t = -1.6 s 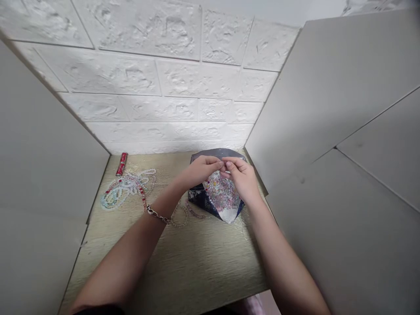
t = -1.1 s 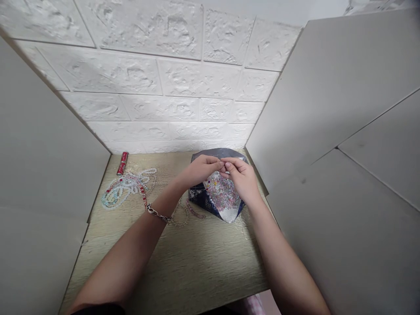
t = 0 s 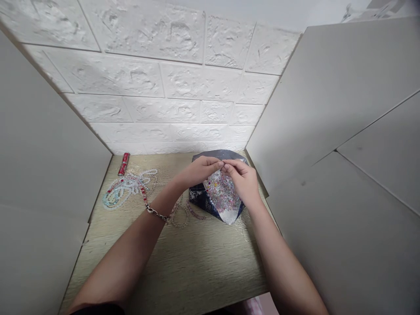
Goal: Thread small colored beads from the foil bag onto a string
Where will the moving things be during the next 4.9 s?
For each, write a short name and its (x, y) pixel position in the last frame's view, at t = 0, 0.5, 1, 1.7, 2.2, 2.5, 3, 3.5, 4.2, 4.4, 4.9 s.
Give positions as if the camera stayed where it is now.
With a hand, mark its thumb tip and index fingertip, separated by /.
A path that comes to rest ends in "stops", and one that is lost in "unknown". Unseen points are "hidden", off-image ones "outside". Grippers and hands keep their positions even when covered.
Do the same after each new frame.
thin clear beading string: (223, 164) (223, 167) (228, 165) (224, 156) (217, 150) (212, 144) (215, 146) (216, 147) (217, 150) (217, 150) (221, 153)
left hand: (225, 164)/(225, 174) (225, 166)/(224, 177) (231, 166)/(227, 181) (223, 153)/(222, 165) (216, 149)/(216, 158) (213, 143)/(217, 151) (215, 146)/(219, 155) (217, 147)/(220, 157) (217, 149)/(219, 158) (217, 149)/(220, 158) (221, 151)/(225, 161)
right hand: (226, 166)/(221, 163) (228, 170)/(222, 175) (233, 166)/(228, 173) (240, 169)/(230, 166) (230, 177)/(228, 181) (225, 179)/(221, 181) (213, 193)/(200, 182) (217, 197)/(208, 199) (234, 185)/(227, 187) (221, 185)/(223, 195) (225, 191)/(220, 197)

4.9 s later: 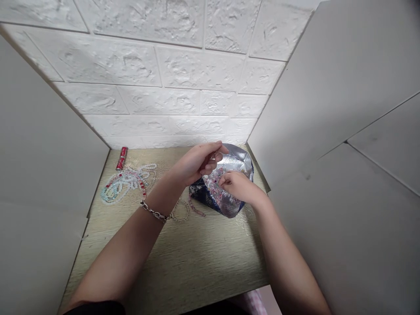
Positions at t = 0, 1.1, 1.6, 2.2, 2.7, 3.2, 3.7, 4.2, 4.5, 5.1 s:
thin clear beading string: (222, 145) (224, 150) (224, 150) (224, 150) (225, 165) (227, 159) stops
left hand: (222, 144)/(227, 154) (224, 148)/(228, 159) (225, 149)/(227, 160) (225, 149)/(227, 160) (227, 166)/(224, 176) (229, 161)/(210, 168) (233, 157)/(213, 168) (231, 157)/(213, 169) (231, 158)/(216, 171) (230, 160)/(219, 172)
right hand: (226, 186)/(221, 191) (221, 187)/(222, 192) (230, 193)/(224, 196) (229, 196)/(226, 198) (227, 164)/(226, 166) (234, 158)/(234, 157) (236, 156)/(237, 155) (236, 157)/(239, 155) (235, 157)/(237, 155) (232, 160)/(233, 157)

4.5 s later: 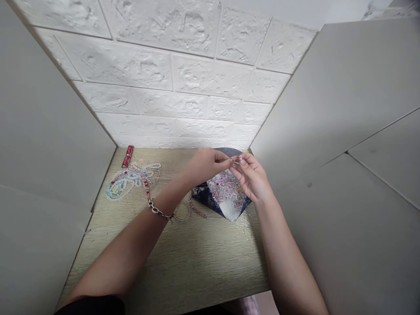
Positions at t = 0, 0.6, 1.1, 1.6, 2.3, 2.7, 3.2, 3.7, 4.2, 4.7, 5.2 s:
left hand: (236, 161)/(220, 173) (235, 163)/(223, 174) (234, 162)/(228, 172) (232, 157)/(233, 163) (237, 158)/(240, 158) stops
right hand: (240, 161)/(241, 159) (236, 163)/(238, 160) (231, 165)/(231, 161) (241, 159)/(239, 155) (244, 156)/(244, 153) (244, 157)/(243, 154) stops

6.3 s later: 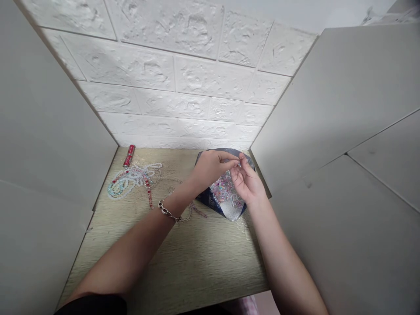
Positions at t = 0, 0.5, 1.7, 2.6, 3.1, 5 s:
thin clear beading string: (238, 160) (237, 161) (236, 164) (233, 163) (244, 161) (238, 172)
left hand: (236, 162)/(240, 162) (234, 163)/(238, 162) (238, 164)/(231, 171) (234, 165)/(228, 170) (244, 167)/(241, 183) (238, 173)/(235, 179)
right hand: (242, 158)/(241, 156) (239, 160)/(239, 157) (239, 160)/(233, 162) (237, 160)/(237, 169) (261, 113)/(255, 143) unknown

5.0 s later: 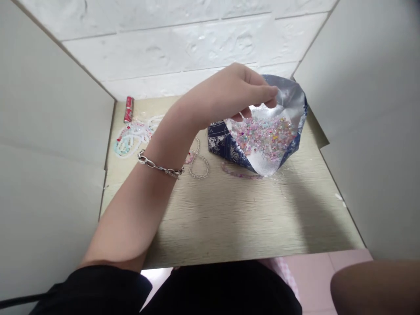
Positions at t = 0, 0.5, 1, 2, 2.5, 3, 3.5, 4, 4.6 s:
blue foil bag of beads: (259, 128) (259, 128) (256, 127) (260, 109) stops
thin clear beading string: (278, 93) (264, 83) (258, 80) (247, 102) (245, 113) (246, 79) (252, 76) (252, 83) (267, 72)
left hand: (278, 91)/(270, 112) (252, 90)/(253, 100) (258, 78)/(260, 88) (247, 104)/(247, 114) (241, 117)/(229, 130) (250, 81)/(248, 94) (252, 76)/(252, 93) (251, 81)/(252, 98) (266, 76)/(260, 101)

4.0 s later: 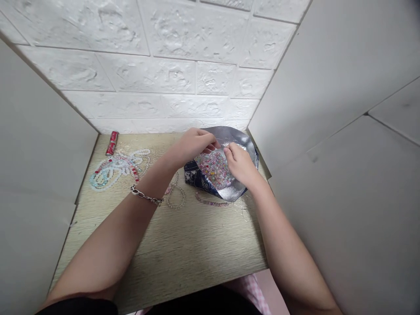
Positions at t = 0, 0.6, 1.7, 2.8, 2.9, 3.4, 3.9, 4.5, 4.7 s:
thin clear beading string: (217, 141) (224, 137) (225, 132) (226, 140) (225, 139) stops
left hand: (216, 141)/(218, 149) (224, 140)/(222, 152) (224, 131)/(228, 140) (226, 137)/(229, 143) (226, 137)/(228, 143) (225, 134)/(227, 140) (222, 135)/(227, 141) stops
right hand: (226, 148)/(228, 157) (252, 134)/(240, 140) (236, 170)/(235, 173) (232, 146)/(228, 144) (232, 145)/(228, 144) (236, 166)/(234, 173) (239, 173)/(238, 178) (238, 176)/(237, 182) (236, 174)/(235, 181)

